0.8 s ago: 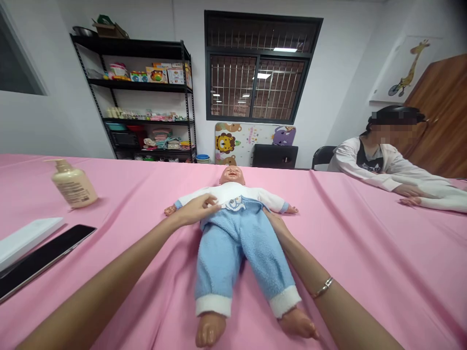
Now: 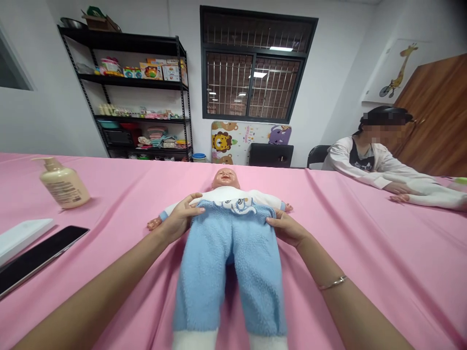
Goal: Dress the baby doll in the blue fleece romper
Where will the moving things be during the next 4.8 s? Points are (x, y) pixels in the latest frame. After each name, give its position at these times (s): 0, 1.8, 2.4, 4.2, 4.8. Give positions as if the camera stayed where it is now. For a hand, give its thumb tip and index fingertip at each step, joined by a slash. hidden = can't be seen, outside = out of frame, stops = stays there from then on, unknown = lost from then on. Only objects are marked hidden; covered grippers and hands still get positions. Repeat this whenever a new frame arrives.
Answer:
blue fleece romper: (232, 238) (237, 236) (239, 247) hidden (229, 255)
left hand: (208, 211)/(204, 197) (203, 220)/(207, 215) (207, 211)/(210, 219) unknown
right hand: (265, 222)/(255, 214) (262, 202)/(257, 201) (259, 213)/(254, 213) unknown

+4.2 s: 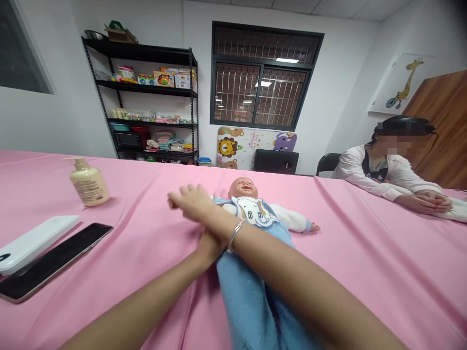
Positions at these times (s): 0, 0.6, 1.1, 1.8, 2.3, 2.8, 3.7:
blue fleece romper: hidden (252, 256) (259, 255) (258, 263) (256, 264) (255, 265) (258, 257)

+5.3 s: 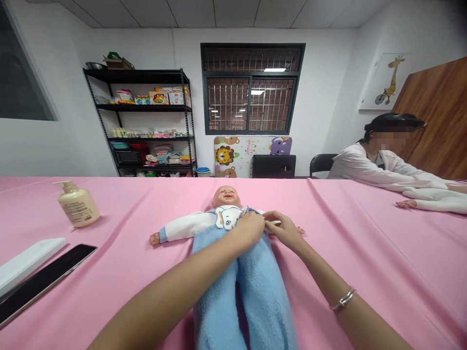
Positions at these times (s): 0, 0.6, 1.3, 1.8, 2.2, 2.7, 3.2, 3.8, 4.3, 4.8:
blue fleece romper: (239, 264) (237, 266) (237, 266) (238, 267) (238, 267) (242, 268) (238, 268) (237, 266) (239, 263) (235, 256)
left hand: (258, 226)/(264, 228) (257, 220)/(261, 206) (256, 220)/(259, 207) (258, 227)/(258, 222) (264, 231)/(269, 222) (270, 238)/(272, 227) (233, 229)/(231, 223) (209, 222)/(210, 231) (202, 242)/(204, 243) (202, 232)/(206, 228)
right hand: (265, 224)/(264, 219) (276, 209)/(300, 188) (262, 223)/(257, 215) (265, 219)/(263, 219) (261, 212)/(258, 213) (246, 211)/(242, 209) (264, 229)/(253, 211) (270, 223)/(268, 225) (267, 224)/(267, 231) (256, 218)/(258, 218)

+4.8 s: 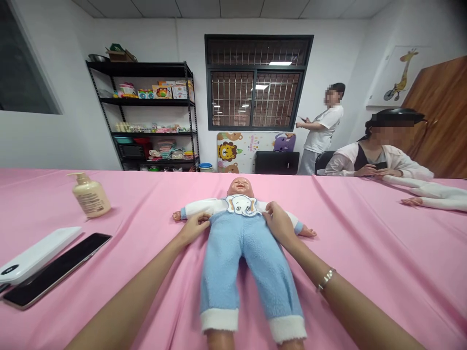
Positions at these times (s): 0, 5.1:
baby doll: (241, 198) (218, 190)
blue fleece romper: (243, 246) (234, 239)
right hand: (264, 210)/(266, 211) (235, 189)/(238, 193)

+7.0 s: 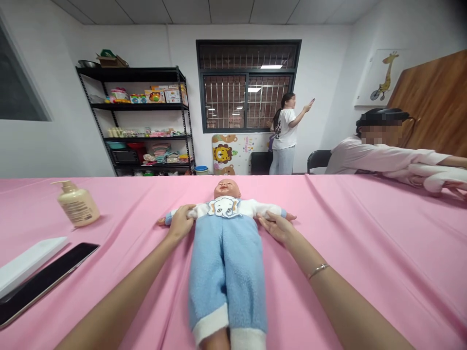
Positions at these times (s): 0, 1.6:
left hand: (190, 218)/(196, 209) (206, 221)/(210, 220)
right hand: (265, 214)/(263, 212) (230, 247)/(235, 250)

